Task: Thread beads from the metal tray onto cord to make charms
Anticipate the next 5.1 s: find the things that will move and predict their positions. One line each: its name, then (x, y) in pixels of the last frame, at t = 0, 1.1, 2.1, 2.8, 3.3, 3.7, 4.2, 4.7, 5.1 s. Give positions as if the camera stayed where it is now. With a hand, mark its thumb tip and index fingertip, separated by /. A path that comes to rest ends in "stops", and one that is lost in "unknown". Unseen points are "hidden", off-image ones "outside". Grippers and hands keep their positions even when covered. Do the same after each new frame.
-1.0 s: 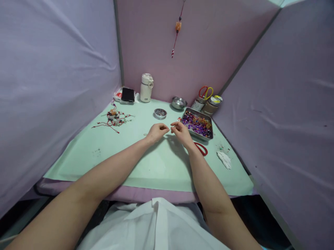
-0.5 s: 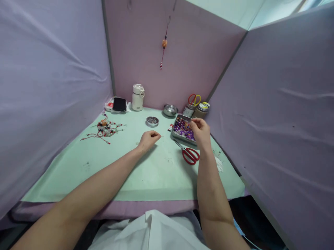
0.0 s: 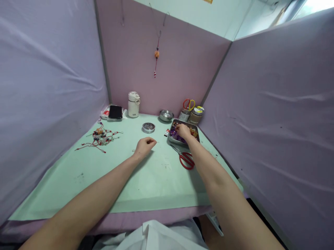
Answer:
small bead: hidden (166, 132) (158, 140) (158, 141) (157, 141) hidden hidden hidden hidden
left hand: (156, 143)/(156, 144) (155, 140)/(155, 141) (155, 140)/(155, 141) (155, 141)/(156, 142) (155, 140)/(157, 142) (156, 140)/(156, 143) (149, 146)/(151, 145) (153, 146)/(153, 146) (155, 146)/(155, 145)
right hand: (178, 130)/(175, 131) (167, 131)/(167, 132) (159, 141)/(159, 139) (158, 141)/(159, 140) (158, 142)/(158, 141) (157, 143)/(157, 138) (164, 136)/(164, 137) (165, 135)/(165, 136) (166, 135)/(166, 136)

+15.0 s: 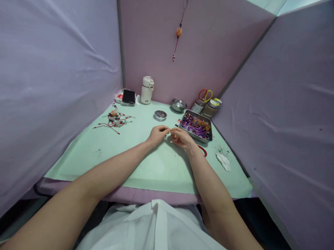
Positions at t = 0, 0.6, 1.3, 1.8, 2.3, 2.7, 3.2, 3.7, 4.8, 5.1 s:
left hand: (171, 130)/(171, 131) (171, 130)/(171, 132) (169, 131)/(171, 133) (170, 131)/(170, 133) (169, 130)/(169, 130) (170, 130)/(168, 130) (166, 127)/(165, 129) (166, 128)/(165, 129) (168, 135)/(166, 129) (168, 136)/(166, 130)

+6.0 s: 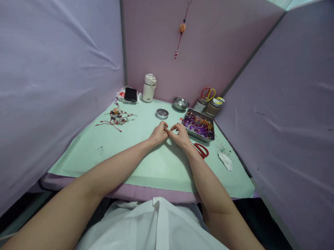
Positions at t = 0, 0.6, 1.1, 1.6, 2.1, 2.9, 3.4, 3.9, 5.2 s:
left hand: (168, 135)/(168, 127) (168, 132)/(166, 126) (170, 131)/(166, 126) (170, 129)/(165, 126) stops

